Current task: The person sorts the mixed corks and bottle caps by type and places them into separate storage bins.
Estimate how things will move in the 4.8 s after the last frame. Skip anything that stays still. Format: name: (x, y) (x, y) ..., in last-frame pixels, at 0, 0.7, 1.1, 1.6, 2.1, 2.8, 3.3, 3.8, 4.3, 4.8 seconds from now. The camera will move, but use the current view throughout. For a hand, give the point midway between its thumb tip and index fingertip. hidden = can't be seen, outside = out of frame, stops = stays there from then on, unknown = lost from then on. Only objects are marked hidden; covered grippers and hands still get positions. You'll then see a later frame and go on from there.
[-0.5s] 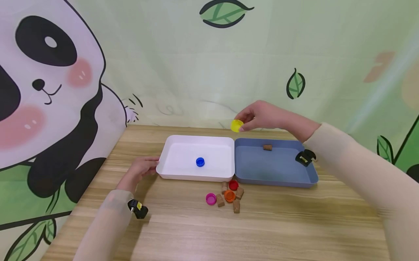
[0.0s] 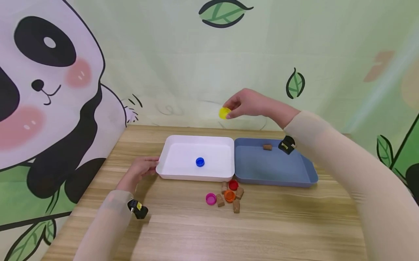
yellow bottle cap: (225, 113) (212, 110) (207, 114) (204, 129) (203, 143) (204, 153) (204, 155) stops
right hand: (222, 115) (210, 112) (207, 116) (204, 130) (202, 142) (204, 151) stops

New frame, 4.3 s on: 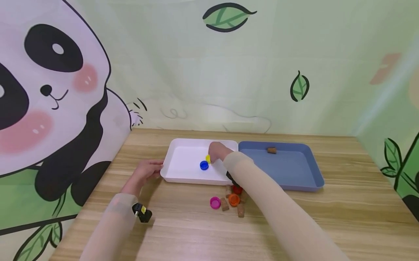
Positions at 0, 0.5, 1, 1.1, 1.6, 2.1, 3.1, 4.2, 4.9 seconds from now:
right hand: (209, 157) (208, 154) (207, 141) (209, 139) (218, 141) (232, 158) (239, 197) (238, 204) (238, 204)

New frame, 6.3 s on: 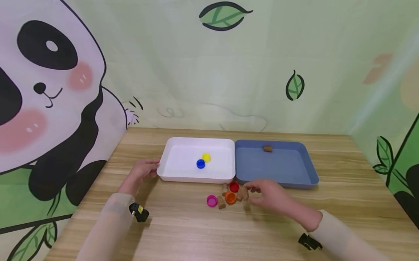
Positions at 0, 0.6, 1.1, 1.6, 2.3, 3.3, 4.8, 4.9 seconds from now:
brown cork: (244, 194) (249, 179) (257, 161) (265, 148) (280, 136) (288, 144) (282, 153) (282, 153)
right hand: (241, 189) (245, 177) (253, 160) (260, 147) (275, 136) (282, 144) (276, 154) (276, 154)

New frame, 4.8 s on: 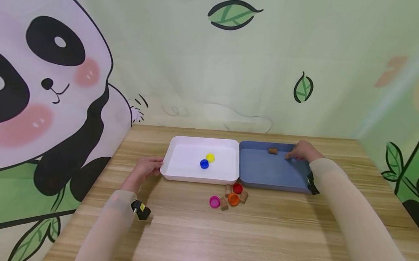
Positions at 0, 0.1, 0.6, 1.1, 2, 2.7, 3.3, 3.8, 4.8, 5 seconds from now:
right hand: (281, 157) (281, 157) (281, 156) (281, 158) (285, 157) (288, 143) (282, 146) (269, 161) (252, 186) (248, 190)

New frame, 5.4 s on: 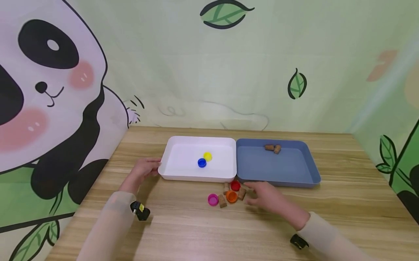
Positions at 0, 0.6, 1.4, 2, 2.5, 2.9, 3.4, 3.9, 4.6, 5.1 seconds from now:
brown cork: (242, 194) (242, 193) (242, 192) (243, 189) (243, 182) (245, 172) (256, 149) (260, 135) (263, 127) (265, 130)
right hand: (239, 189) (237, 193) (237, 190) (237, 186) (239, 178) (240, 169) (251, 149) (254, 136) (258, 128) (259, 131)

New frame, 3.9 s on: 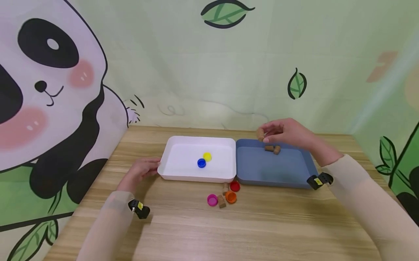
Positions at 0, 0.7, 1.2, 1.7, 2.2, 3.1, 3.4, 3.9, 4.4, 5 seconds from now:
brown cork: (261, 134) (264, 127) (266, 130) (263, 141) (262, 150) (263, 153) (263, 153) (263, 153) (252, 162) (252, 162)
right hand: (255, 135) (258, 127) (259, 131) (256, 140) (256, 150) (256, 152) (256, 153) (257, 152) (258, 150) (261, 131)

